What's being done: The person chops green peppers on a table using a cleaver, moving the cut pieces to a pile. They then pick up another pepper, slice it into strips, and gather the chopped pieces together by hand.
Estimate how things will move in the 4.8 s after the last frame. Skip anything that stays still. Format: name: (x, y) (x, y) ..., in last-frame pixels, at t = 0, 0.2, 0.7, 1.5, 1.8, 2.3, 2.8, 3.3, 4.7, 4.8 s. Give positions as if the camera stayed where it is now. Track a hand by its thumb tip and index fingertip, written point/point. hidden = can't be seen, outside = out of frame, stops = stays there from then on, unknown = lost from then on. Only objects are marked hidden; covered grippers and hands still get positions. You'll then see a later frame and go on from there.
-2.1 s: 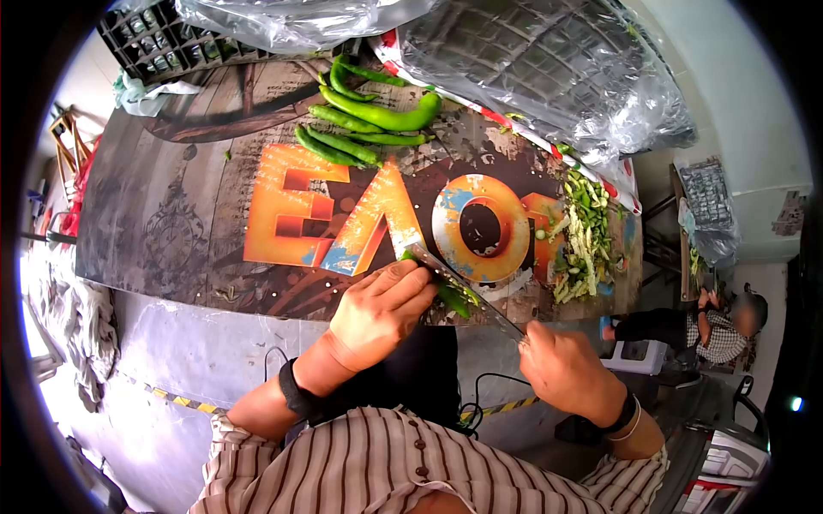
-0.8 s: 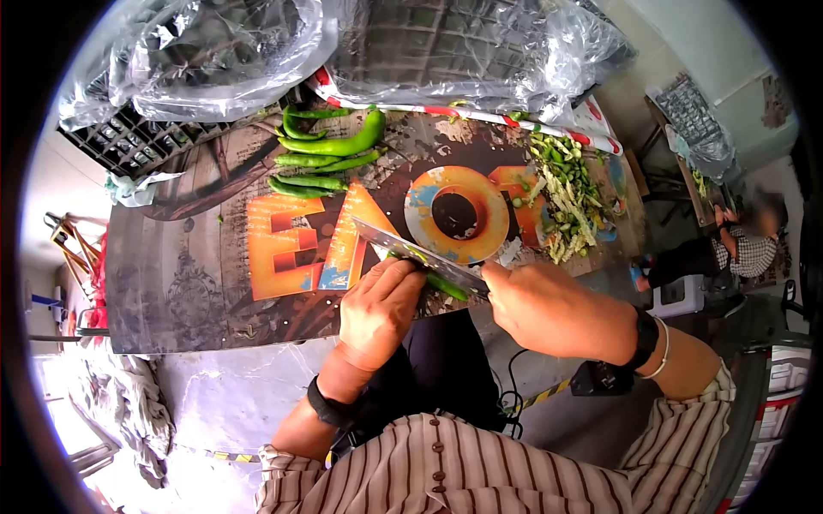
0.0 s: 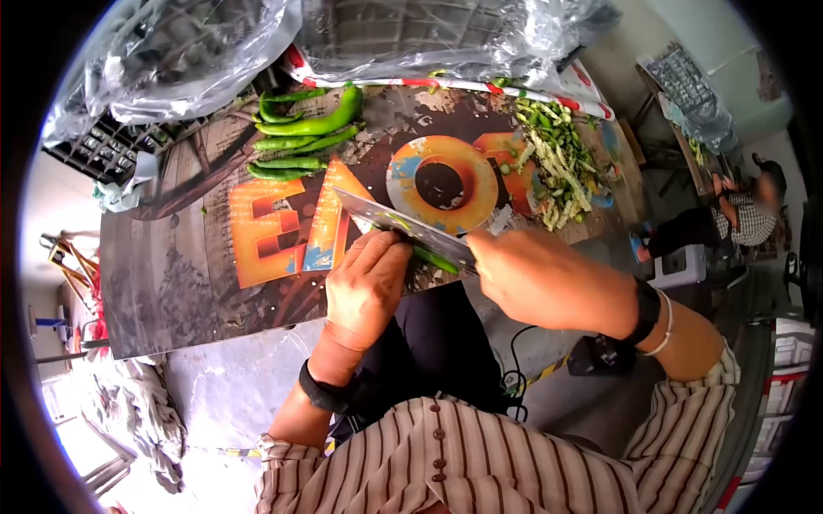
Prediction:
steel cleaver with wooden handle: (406, 229) (402, 228) (393, 228) (387, 220) (407, 233) (425, 237) (388, 219) (471, 273) (505, 247) (501, 238)
right hand: (488, 270)/(491, 263) (482, 269)/(487, 260) (477, 272)/(480, 262) (466, 267)/(470, 256) (486, 278)/(490, 267) (497, 285)/(502, 271) (453, 262)/(458, 249) (547, 325)/(553, 319) (539, 307)/(546, 311) (532, 299)/(535, 303)

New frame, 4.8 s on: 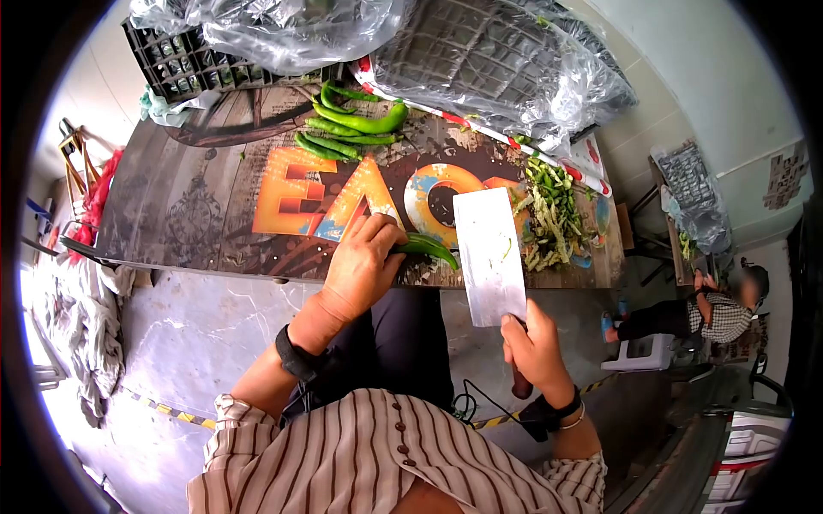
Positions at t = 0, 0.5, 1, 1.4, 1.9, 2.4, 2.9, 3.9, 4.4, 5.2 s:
steel cleaver with wooden handle: (489, 257) (515, 227) (483, 189) (481, 193) (524, 216) (467, 187) (443, 178) (489, 193) (471, 192) (440, 185)
green pepper slit into strips: (420, 247) (418, 249) (416, 241) (419, 243) (423, 244) (409, 240) (406, 243) (420, 242) (412, 244) (402, 249)
right hand: (503, 315)/(504, 320) (507, 287)/(505, 287) (470, 251)/(472, 258) (465, 255)/(469, 262) (503, 269)/(502, 272) (444, 251)/(454, 259) (421, 245)/(433, 244) (464, 254)/(472, 249) (452, 260)/(459, 266) (425, 256)/(433, 259)

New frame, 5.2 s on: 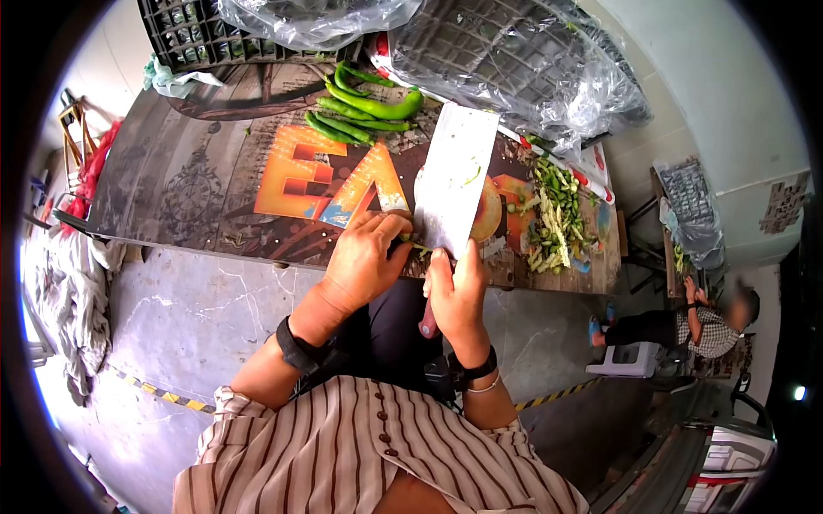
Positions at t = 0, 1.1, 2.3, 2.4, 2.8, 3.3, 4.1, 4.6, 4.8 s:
steel cleaver with wooden handle: (454, 179) (548, 209) (493, 191) (480, 189) (498, 185) (523, 193) (529, 195) (495, 183) (504, 182)
green pepper slit into strips: (410, 240) (435, 232) (427, 230) (424, 229) (427, 228) (437, 227) (440, 223) stops
right hand: (432, 250)/(440, 253) (516, 258)/(517, 257) (471, 251)/(476, 255) (456, 251)/(465, 252) (472, 239)/(478, 242) (491, 246)/(495, 244) (502, 240)/(506, 239) (471, 238)/(481, 242) (479, 234)/(488, 239)

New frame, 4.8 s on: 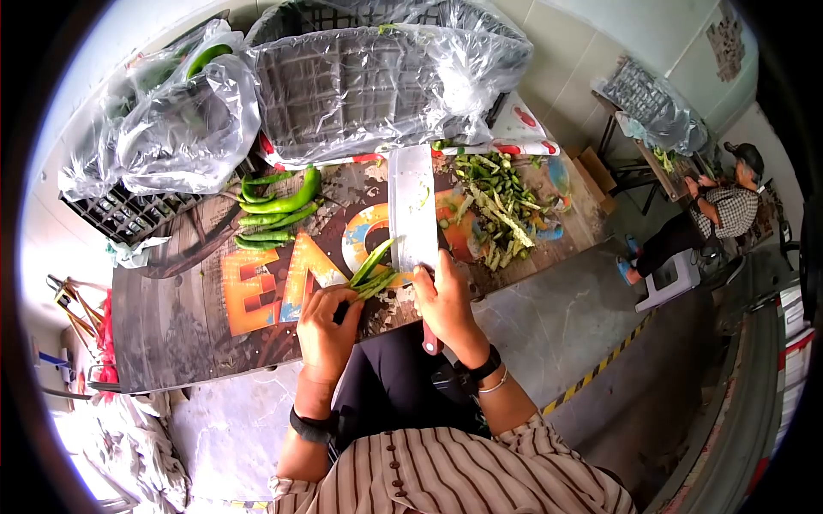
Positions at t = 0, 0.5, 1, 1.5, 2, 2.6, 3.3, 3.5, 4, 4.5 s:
steel cleaver with wooden handle: (413, 208) (436, 203) (421, 201) (410, 208) (408, 205) (407, 207) (445, 232) (499, 210) (490, 236) (491, 249)
left hand: (356, 300)/(350, 293) (355, 302)/(349, 293) (356, 302)/(350, 293) (355, 301)/(350, 293) (356, 302)/(350, 294) (357, 301)/(351, 292) (355, 301)/(350, 293) (355, 302)/(351, 293) (363, 289)/(356, 262) (367, 272)/(364, 260)
right hand: (415, 268)/(426, 267) (433, 264)/(441, 260) (421, 257)/(434, 257) (412, 272)/(425, 274) (408, 261)/(422, 261) (411, 266)/(419, 268) (460, 270)/(463, 271) (504, 249)/(504, 252) (500, 280)/(498, 279) (501, 292)/(500, 292)

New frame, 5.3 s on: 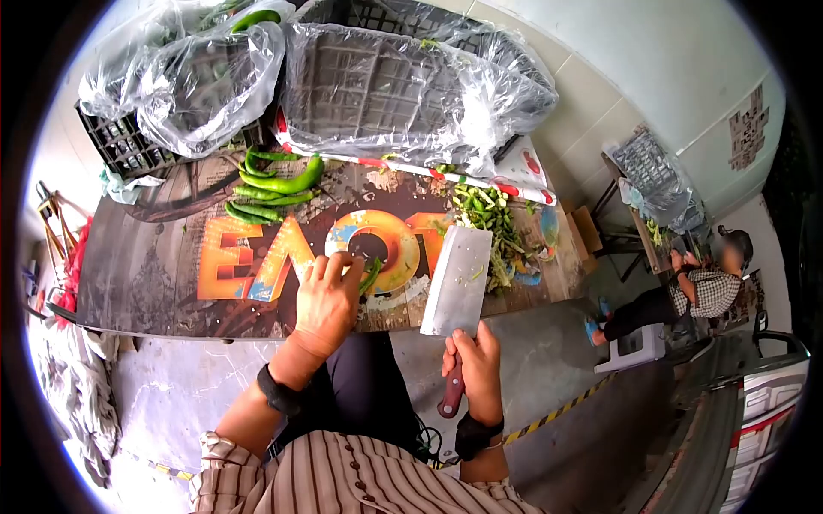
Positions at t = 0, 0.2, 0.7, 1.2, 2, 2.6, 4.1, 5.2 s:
steel cleaver with wooden handle: (457, 281) (452, 281) (449, 281) (451, 282) (450, 284) (447, 283) (496, 259) (388, 282)
green pepper slit into strips: (369, 275) (369, 279) (371, 279) (377, 269) (377, 278) (376, 284) (367, 287) (359, 297)
left hand: (346, 281)/(360, 256) (349, 284)/(361, 256) (358, 283)/(366, 256) (365, 294)/(378, 267) (359, 291)/(375, 266) (357, 299)/(375, 274) (340, 298)/(357, 274) (343, 297)/(347, 286)
right hand: (456, 326)/(456, 332) (451, 327)/(449, 330) (450, 325)/(448, 327) (448, 326)/(449, 329) (448, 326)/(448, 329) (447, 326)/(445, 325) (503, 295)/(502, 300) (418, 336)/(431, 330)

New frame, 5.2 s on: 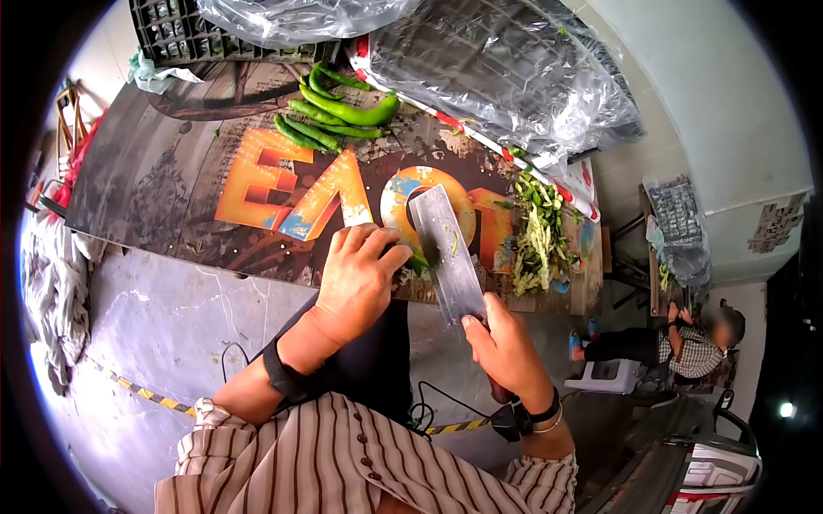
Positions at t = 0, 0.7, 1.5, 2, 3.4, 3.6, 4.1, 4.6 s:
green pepper slit into strips: (413, 262) (405, 260) (402, 262) (404, 254) (403, 248) (402, 247) (406, 243) (407, 240)
left hand: (394, 258)/(404, 248) (392, 256)/(392, 248) (378, 266)/(387, 243) (375, 264)/(391, 232) (367, 251)/(390, 224) (370, 251)/(391, 230) (370, 256)/(394, 230) (376, 252)/(392, 225)

